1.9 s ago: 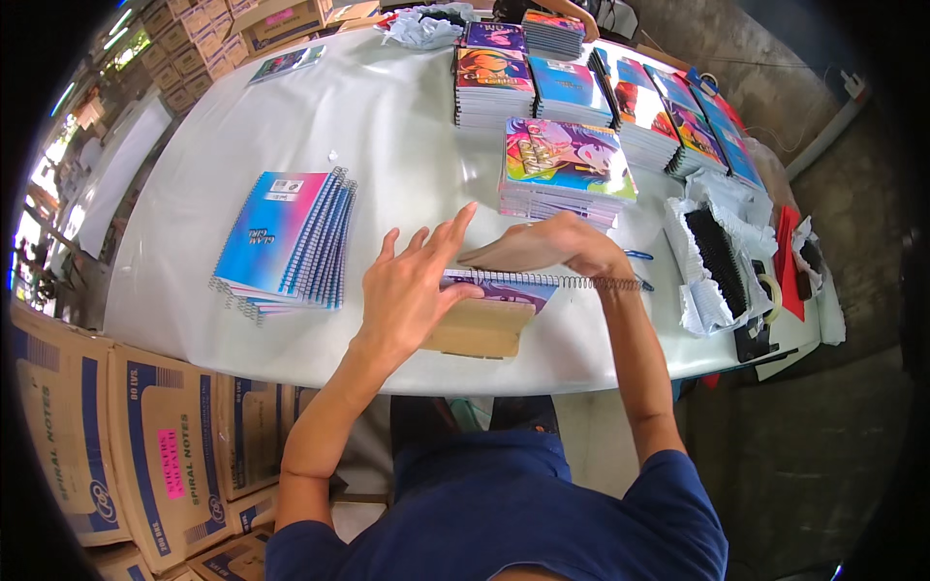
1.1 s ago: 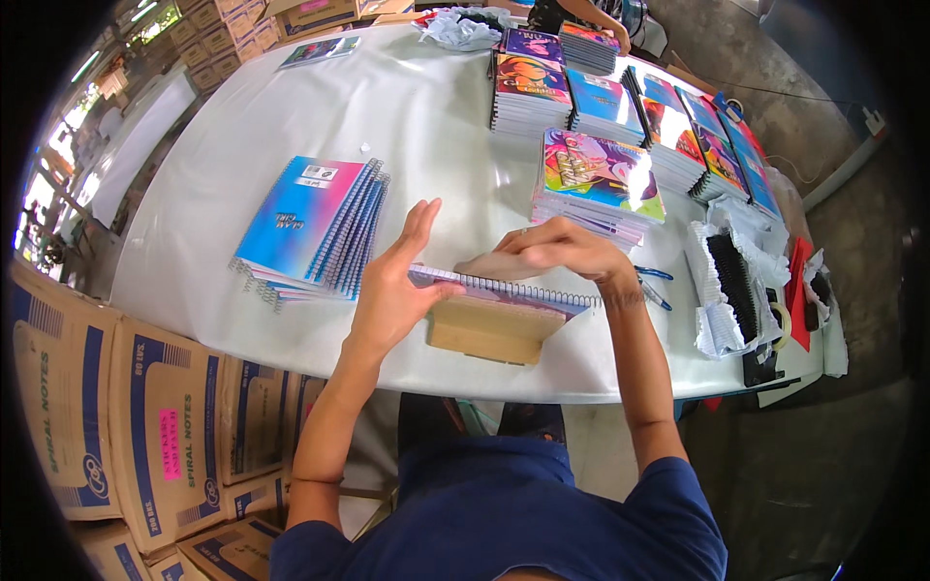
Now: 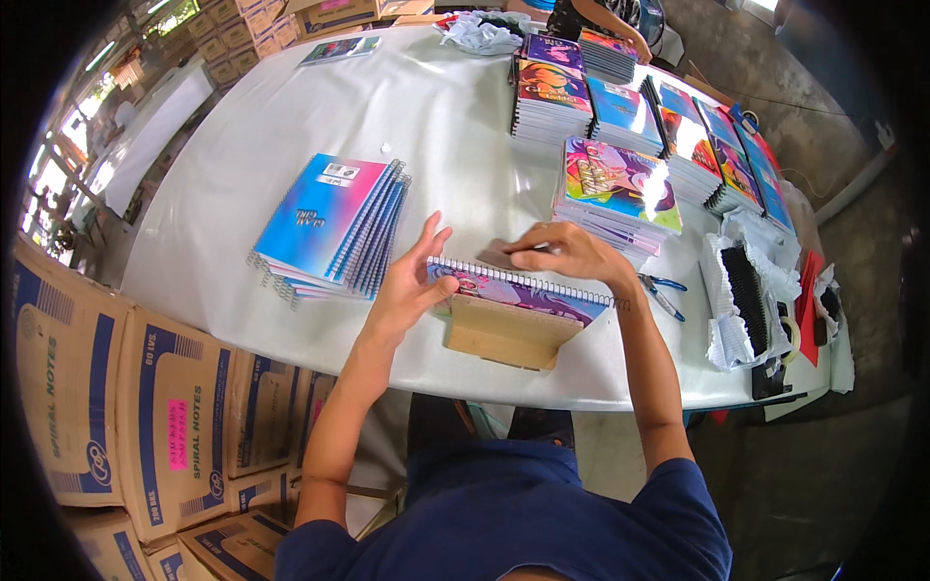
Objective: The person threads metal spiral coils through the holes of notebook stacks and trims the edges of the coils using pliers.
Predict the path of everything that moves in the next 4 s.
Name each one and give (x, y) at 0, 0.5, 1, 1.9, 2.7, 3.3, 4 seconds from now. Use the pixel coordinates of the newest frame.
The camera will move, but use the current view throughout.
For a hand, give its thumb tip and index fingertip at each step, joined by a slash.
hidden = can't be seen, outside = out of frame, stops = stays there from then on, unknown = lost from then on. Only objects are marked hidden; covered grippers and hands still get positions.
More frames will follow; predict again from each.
blue-pink Glam Girl notebook: (516, 293) (487, 247) (487, 260) (351, 143) (328, 202) stops
blue-pink Glam Girl notebook: (620, 182) (620, 182) (620, 182) (620, 182) (645, 187) (575, 279) (531, 297)
brown rubber pad: (506, 254) (586, 276) stops
blue-handled pliers: (660, 292) (662, 288) (615, 349) (649, 292) stops
orange illustrated cover sheet: hidden hidden hidden hidden (583, 173) (583, 173) (609, 169)
black metal spiral coil: (523, 280) (497, 242) (544, 278) (370, 150) (368, 209) stops
left hand: (458, 273)/(437, 216) (447, 277)/(442, 205) (531, 318)/(527, 271) (343, 203)/(339, 142) (463, 227)/(463, 173) (528, 258)/(548, 196) (459, 315)/(439, 239)
right hand: (515, 260)/(516, 253) (644, 311)/(651, 280) (584, 349)/(583, 324) (648, 294)/(648, 282) (686, 208)/(697, 219) (604, 324)/(622, 297) (662, 219)/(644, 199)

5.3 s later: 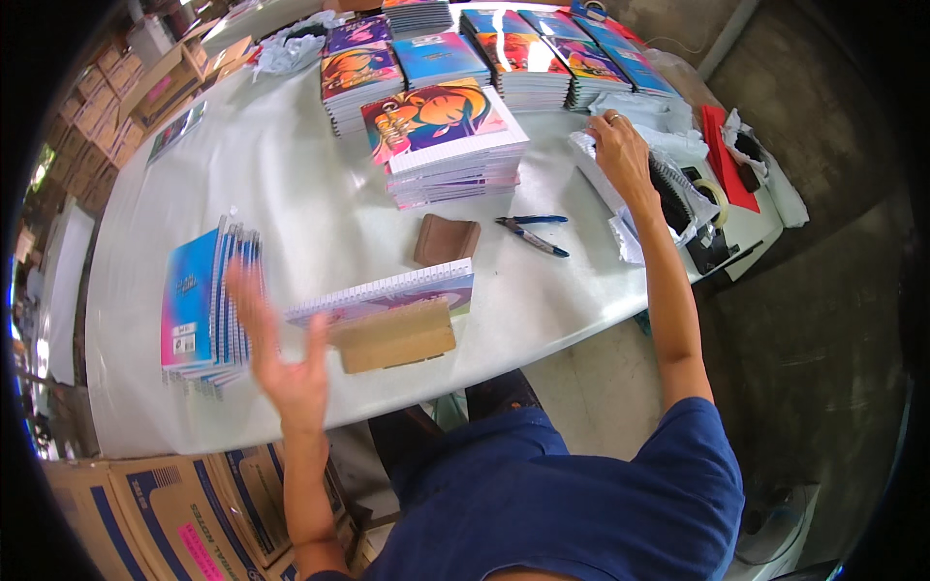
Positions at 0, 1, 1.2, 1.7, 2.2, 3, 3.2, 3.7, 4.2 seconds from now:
blue-pink Glam Girl notebook: (389, 296) (372, 314) (373, 310) (379, 305) (379, 308) (394, 302) (394, 300) (383, 300) (379, 299)
brown rubber pad: (446, 240) (446, 240) (440, 238) (472, 250) (475, 246) (397, 272) (391, 267) (366, 276) (342, 273)
black metal spiral coil: hidden (516, 281) (507, 277) (499, 269) (493, 273) (454, 276) (458, 269) (431, 276) (391, 283)
left hand: (318, 314)/(251, 268) (477, 308)/(469, 257) (491, 305)/(487, 242) (451, 299)/(425, 206) (434, 300)/(412, 214) (403, 307)/(363, 217) (393, 308)/(347, 218) (359, 313)/(306, 232) (335, 314)/(259, 260)
right hand: (595, 130)/(591, 122) (497, 269)/(484, 269) (450, 255)/(449, 237) (519, 244)/(467, 242) (509, 240)/(459, 252) (429, 259)/(401, 267) (432, 254)/(397, 267) (373, 282)/(365, 272) (361, 261)/(350, 268)

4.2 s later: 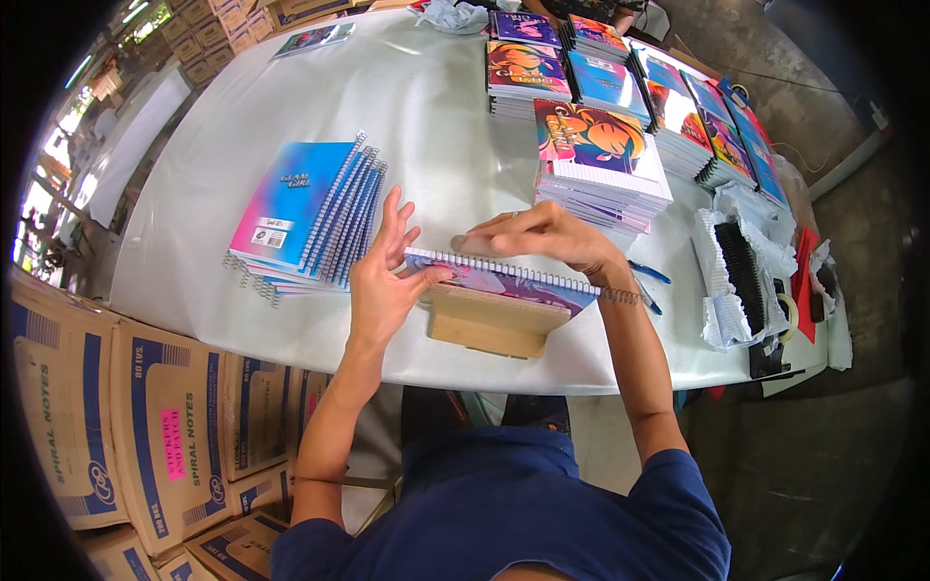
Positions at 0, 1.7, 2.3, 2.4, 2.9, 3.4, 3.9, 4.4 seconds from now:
blue-pink Glam Girl notebook: (501, 282) (464, 243) (278, 114) (264, 116) (254, 170) (297, 207) (313, 210) (317, 219)
brown rubber pad: (487, 244) (571, 250) stops
blue-handled pliers: (647, 283) (548, 338) (412, 276) (467, 235) stops
slotted wooden stand: (493, 322) (493, 322) (508, 279) (532, 263) stops
black metal spiral coil: (526, 273) (526, 260) (283, 113) (267, 95) (197, 215) (257, 204) (264, 210) (269, 212)
left hand: (453, 278)/(396, 193) (481, 304)/(516, 252) (238, 180)/(214, 116) (203, 178)/(194, 120) (208, 134)/(229, 117) (268, 189)/(275, 157) (261, 179)/(280, 181) (272, 218)/(287, 231)
right hand: (511, 241)/(487, 242) (544, 351)/(551, 313) (419, 297)/(422, 258) (425, 256)/(437, 211) (314, 163)/(283, 161) (327, 223)/(330, 177) (375, 159)/(370, 166) (381, 190)/(390, 191)

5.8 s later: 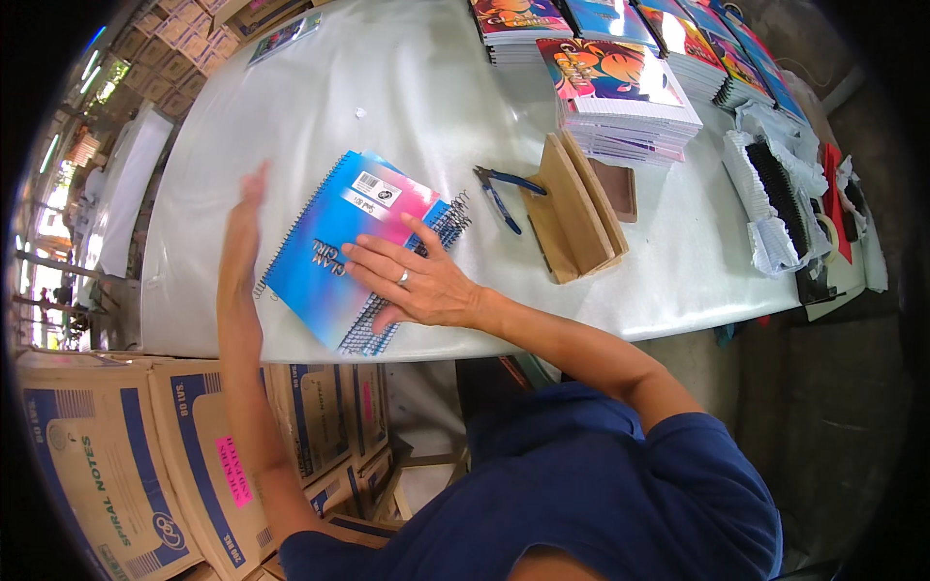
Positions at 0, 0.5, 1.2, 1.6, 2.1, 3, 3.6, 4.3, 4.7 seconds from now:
blue-pink Glam Girl notebook: (349, 247) (362, 238) (395, 176) stops
blue-handled pliers: (500, 190) (500, 190) (485, 212) (506, 175) (437, 254) (433, 259) (435, 251) (439, 271) (445, 268)
slotted wooden stand: (574, 209) (574, 209) (595, 229) (615, 196) (606, 204) stops
black metal spiral coil: (301, 221) (313, 208) (354, 171) stops
left hand: (265, 186)/(275, 180) (317, 174)/(300, 145) (417, 230)/(416, 202) (417, 236)/(430, 198) (423, 204)/(465, 171) (426, 210)/(470, 167) (424, 210)/(472, 181) (429, 217)/(470, 200) (431, 218)/(465, 203)
right hand: (371, 326)/(357, 264) (421, 217)/(426, 178) (497, 234)/(498, 213) (505, 193)/(516, 177) (460, 212)/(424, 279) (454, 215)/(418, 283) (456, 220)/(423, 283) (459, 233)/(423, 294) (464, 232)/(430, 292)

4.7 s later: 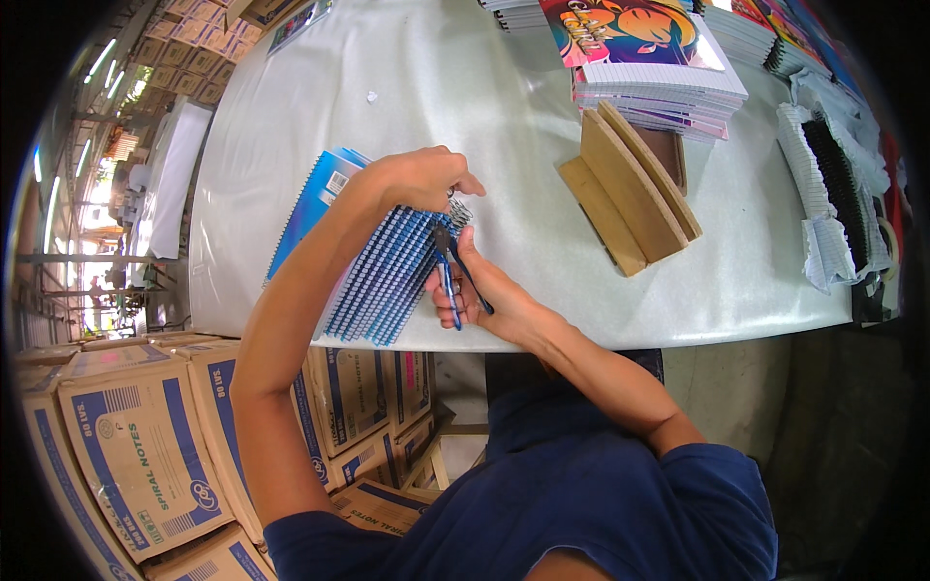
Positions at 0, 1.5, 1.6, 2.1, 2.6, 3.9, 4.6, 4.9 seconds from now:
blue-handled pliers: (450, 263) (463, 271) (463, 264) (463, 267) (466, 271) (722, 224) stops
bunch of coil clippings: hidden hidden hidden hidden hidden (482, 213) (506, 240) hidden
left hand: (438, 207)/(477, 188) (440, 209)/(466, 202) (442, 210)/(465, 203) (444, 216)/(463, 205) (443, 212)/(468, 202) (448, 289)/(454, 257) (463, 313)/(475, 290) (478, 306)/(495, 283)
right hand: (469, 223)/(435, 288) (477, 225)/(449, 285) (477, 228)/(453, 285) (476, 230)/(453, 286) (478, 229)/(445, 281) (511, 245)/(523, 189) (496, 244)/(521, 237) (774, 128)/(794, 135)

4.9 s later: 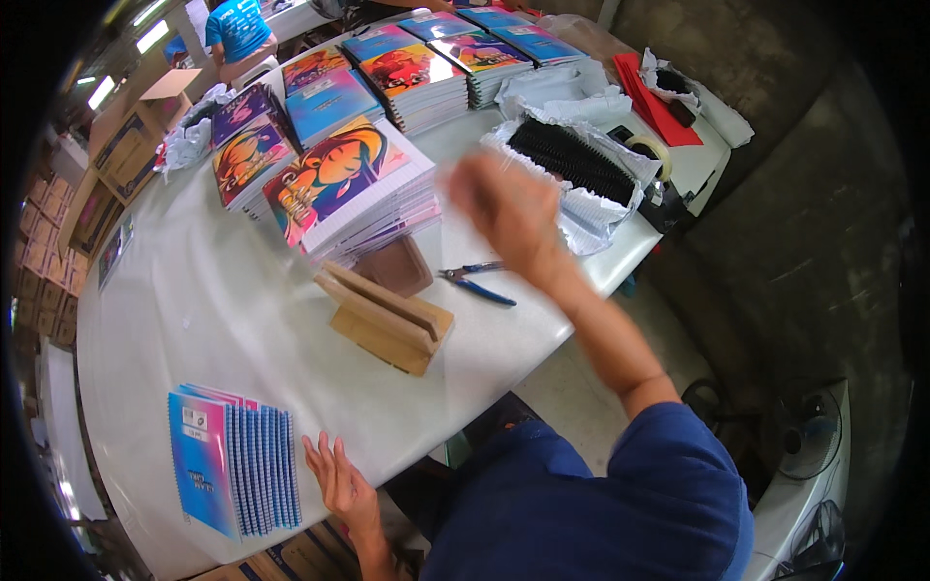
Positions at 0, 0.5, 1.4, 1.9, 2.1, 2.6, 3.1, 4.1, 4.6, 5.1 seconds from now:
blue-pink Glam Girl notebook: (201, 462) (201, 462) (199, 424) (179, 461) stops
blue-handled pliers: (472, 279) (472, 279) (501, 303) (212, 411) (207, 414) (211, 425) (231, 424) (242, 433) (249, 436) (256, 439)
stack of blue spiral notebooks: (235, 463) (235, 463) (224, 436) (206, 467) stops
black metal spiral coil: (174, 452) (174, 452) (164, 406) (153, 438) stops
left hand: (339, 461)/(338, 438) (322, 511)/(293, 508) (274, 489)/(236, 502) (223, 436)/(196, 419) (232, 430)/(208, 411) (237, 432)/(207, 412) (241, 433)/(205, 410) (254, 436)/(209, 409) (260, 440)/(209, 414) (265, 444)/(210, 416)
right hand: (440, 192)/(461, 181) (553, 60)/(558, 58) (520, 302)/(501, 276) (244, 377)/(214, 403) (228, 376)/(213, 410) (228, 388)/(210, 396) (254, 383)/(237, 390) (267, 395)/(259, 401) (270, 398)/(258, 406) (277, 403)/(266, 411)

